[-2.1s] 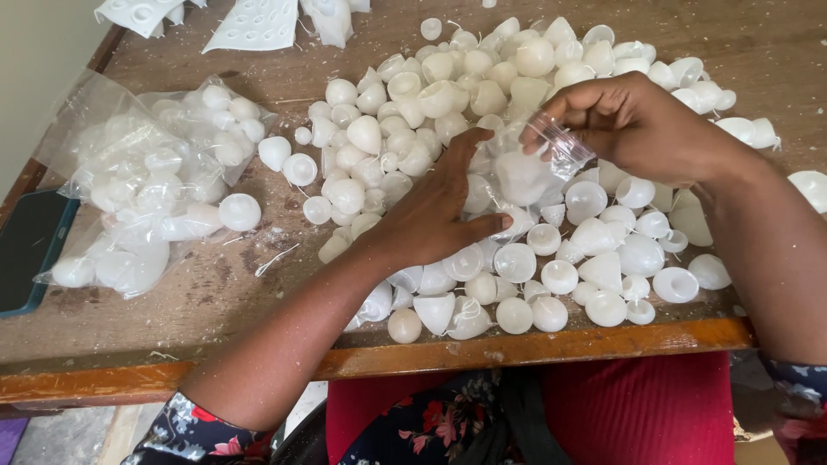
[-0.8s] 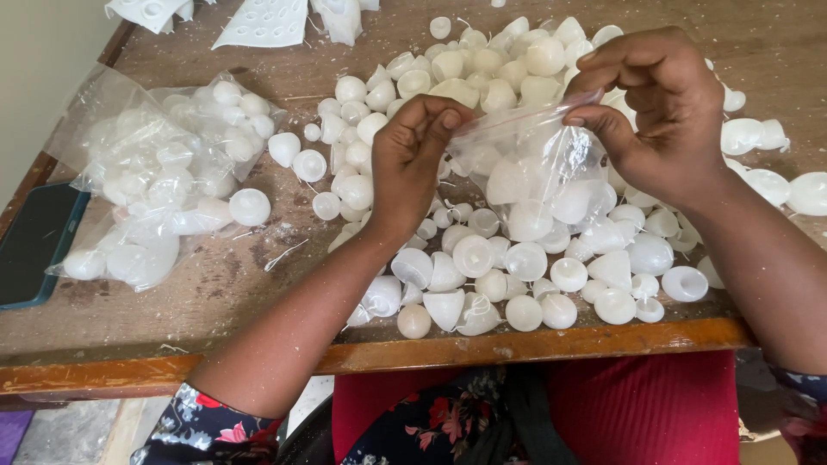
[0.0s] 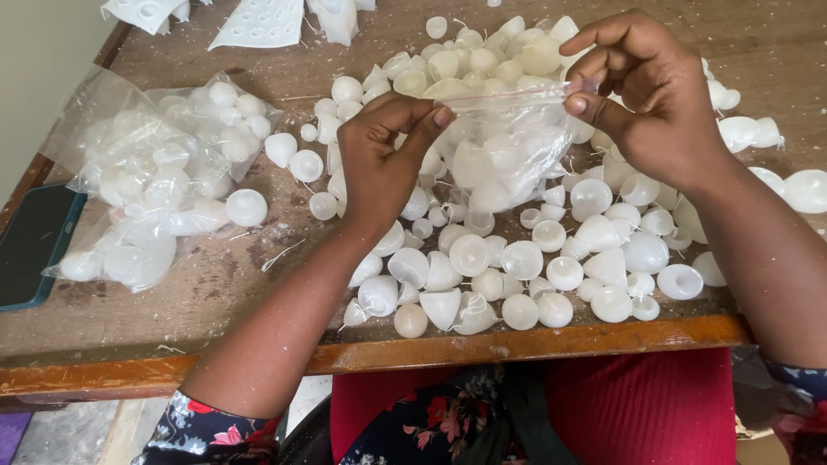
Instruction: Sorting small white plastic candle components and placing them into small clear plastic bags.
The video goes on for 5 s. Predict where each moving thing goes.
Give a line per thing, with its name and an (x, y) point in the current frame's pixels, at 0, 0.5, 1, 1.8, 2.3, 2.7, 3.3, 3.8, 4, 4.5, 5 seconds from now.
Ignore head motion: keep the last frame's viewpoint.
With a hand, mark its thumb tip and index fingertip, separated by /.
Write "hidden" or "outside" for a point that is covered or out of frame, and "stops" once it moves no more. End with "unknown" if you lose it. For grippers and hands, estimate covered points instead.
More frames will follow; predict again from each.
clear zip bag of white candle pieces: (504, 145) (505, 175) (500, 178) (468, 142) (171, 170) (156, 256) (147, 206) stops
left hand: (445, 113)/(441, 115) (485, 148)/(483, 137) (486, 144)/(481, 136) (398, 90)/(405, 95) (39, 132)/(52, 141) (91, 237)/(49, 223) (577, 227)/(581, 218) (557, 247)/(565, 235) (536, 232)/(544, 223) (525, 220)/(530, 214) (591, 260)/(605, 192)
right hand: (566, 100)/(574, 59) (508, 155)/(512, 90) (519, 146)/(527, 141) (550, 110)/(554, 107) (536, 126)/(529, 116) (531, 144)/(514, 128) (605, 106)/(596, 94) outside (818, 401)/(795, 366) (756, 377)/(741, 371) outside

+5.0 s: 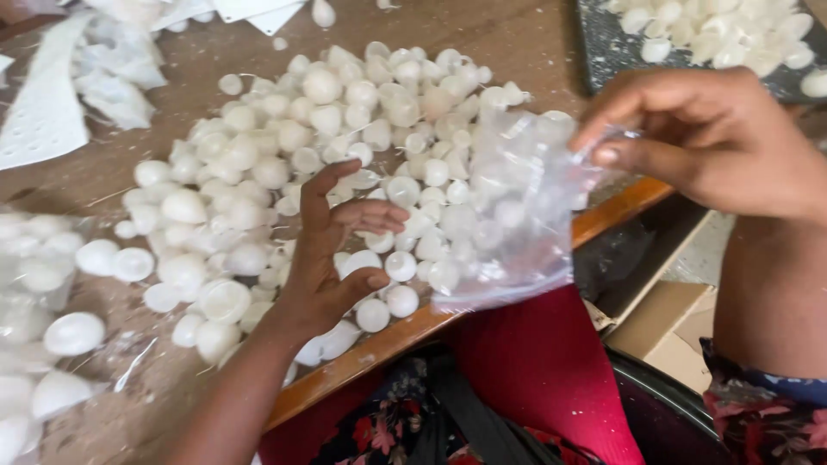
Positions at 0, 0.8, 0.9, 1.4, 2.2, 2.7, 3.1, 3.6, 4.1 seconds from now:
clear zip bag with red seal: (510, 213) (215, 121) (211, 122) (240, 175) (291, 190) (282, 190) (289, 191) (289, 195) (286, 198)
left hand: (400, 269)/(393, 205) (245, 154)/(143, 147) (259, 157)/(142, 148) (297, 183)/(302, 166) (265, 167)/(273, 159) (270, 174)/(274, 165) (273, 171)/(280, 165) (276, 175)/(281, 166) (263, 165)/(276, 166)
right hand: (612, 158)/(586, 159) (296, 152)/(294, 162) (289, 151)/(296, 164) (308, 194)/(307, 198) (324, 175)/(354, 181) (360, 179)/(340, 164) (320, 166)/(293, 142) (341, 214)/(309, 170) (337, 218)/(297, 173)

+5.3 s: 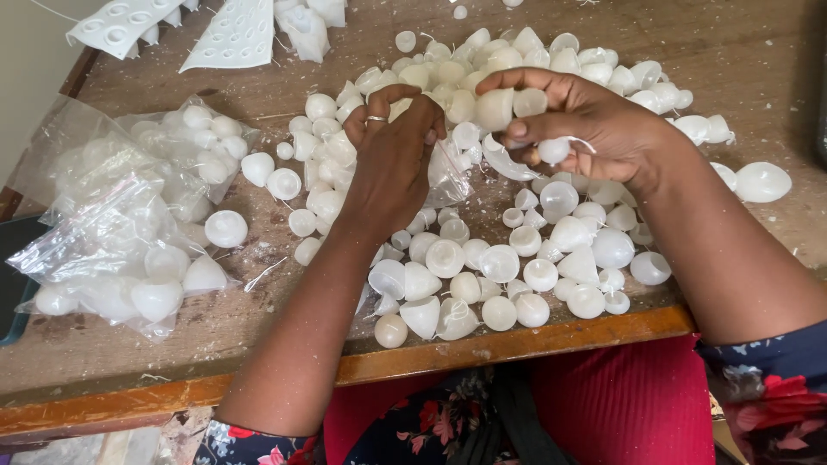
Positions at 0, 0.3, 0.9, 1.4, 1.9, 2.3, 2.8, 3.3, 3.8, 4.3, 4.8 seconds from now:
clear zip bag with red seal: (445, 168) (452, 173) (469, 187) (463, 176) (458, 157) (458, 161) (461, 160) (450, 157) (446, 153) (446, 156) (446, 148)
white cone candle piece: (495, 108) (474, 146) hidden hidden hidden hidden hidden hidden hidden hidden hidden
small white candle piece with wick: (554, 150) (545, 167) (526, 170) (491, 153) hidden hidden hidden hidden hidden hidden hidden
left hand: (425, 134)/(440, 128) (431, 146)/(451, 126) (457, 160)/(482, 145) (459, 143)/(474, 144) (441, 124)/(451, 123) (440, 124)/(450, 124) (441, 127)/(454, 119) (425, 112)/(435, 119) (414, 111)/(426, 117) (419, 114)/(429, 119) (411, 110)/(424, 114)
right hand: (508, 130)/(483, 88) (497, 166)/(459, 135) (484, 160)/(476, 161) (493, 103)/(479, 114) (507, 118)/(492, 114) (506, 232)/(479, 189) (493, 164)/(488, 147) (489, 143)/(471, 98) (534, 224)/(513, 212) (478, 150)/(452, 118) (476, 235)/(424, 228)

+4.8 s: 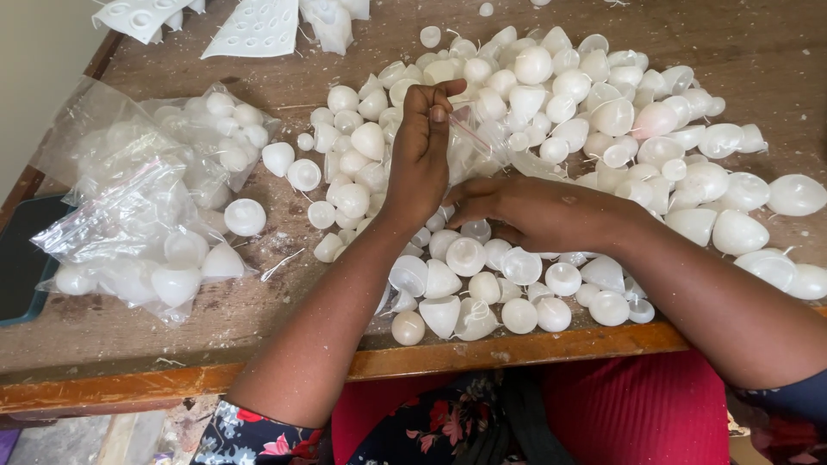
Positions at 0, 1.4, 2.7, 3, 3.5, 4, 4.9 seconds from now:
clear zip bag with red seal: (473, 145) (461, 153) (493, 155) (495, 153) (496, 159) (495, 159) (491, 165)
left hand: (440, 104)/(452, 109) (437, 100)/(449, 102) (451, 101)/(464, 103) (457, 101)/(470, 105) (459, 104)/(472, 107) (459, 110)/(470, 113) (460, 111)/(477, 79)
right hand: (499, 234)/(446, 224) (483, 160)/(477, 146) (527, 163)/(522, 147) (543, 159)/(538, 140) (552, 168)/(539, 135) (544, 120)/(538, 110) (514, 131)/(499, 113)

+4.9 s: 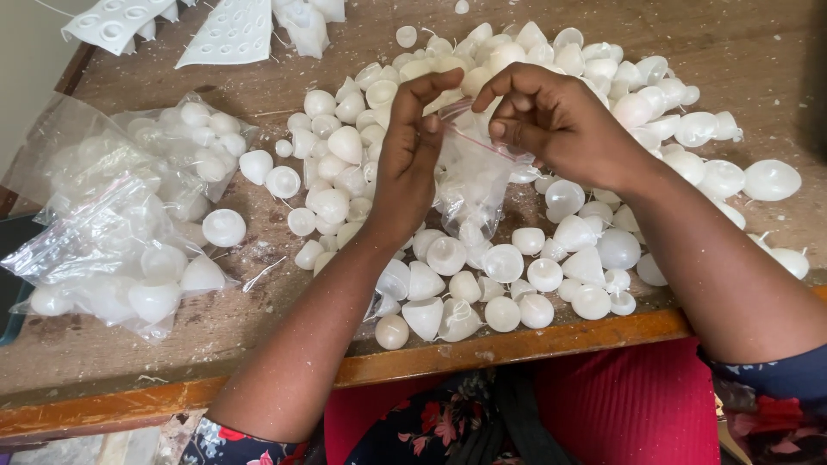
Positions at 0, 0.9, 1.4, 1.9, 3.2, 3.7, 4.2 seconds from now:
clear zip bag with red seal: (473, 165) (446, 149) (443, 143) (448, 143) (462, 149) (487, 132) (499, 158)
left hand: (438, 113)/(454, 79) (396, 91)/(392, 83) (400, 89)/(393, 88) (399, 87)/(391, 80) (423, 105)/(405, 82) (411, 106)/(404, 66) (501, 175)/(508, 145)
right hand: (494, 130)/(479, 113) (488, 206)/(491, 129) (496, 114)/(507, 102) (493, 104)/(534, 35) (507, 109)/(507, 104) (540, 59)/(550, 70) (538, 61)/(542, 62)

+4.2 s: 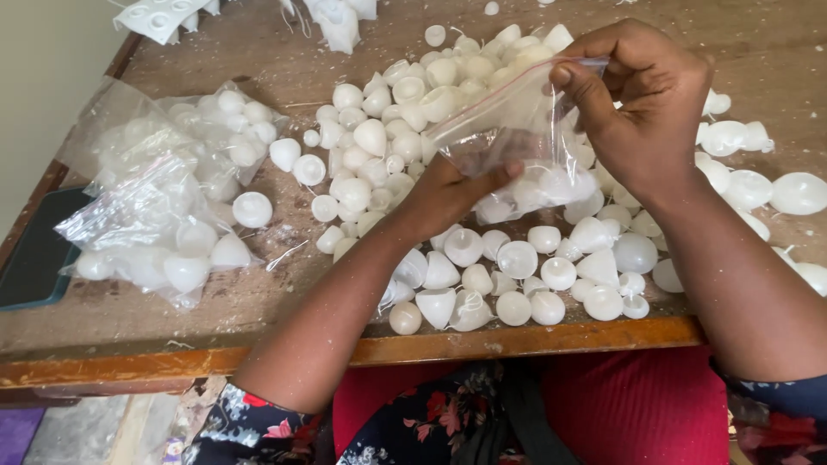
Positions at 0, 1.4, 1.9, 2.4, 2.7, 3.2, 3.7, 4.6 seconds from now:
clear zip bag with red seal: (517, 149) (169, 294) stops
empty clear zip bag: hidden hidden hidden hidden hidden hidden (731, 325) (569, 198)
left hand: (519, 169)/(528, 142) (200, 158)/(184, 141) (443, 137)/(459, 133) (680, 304)/(703, 310) (812, 334)/outside (763, 304)/(787, 305) (738, 289)/(770, 291) (527, 87)/(528, 118)
right hand: (562, 59)/(565, 60) (556, 85)/(545, 58) (809, 206)/(789, 203) (817, 375)/(794, 362) (712, 328)/(694, 313) (737, 326)/(707, 304) (792, 318)/(794, 289) (638, 205)/(637, 192)

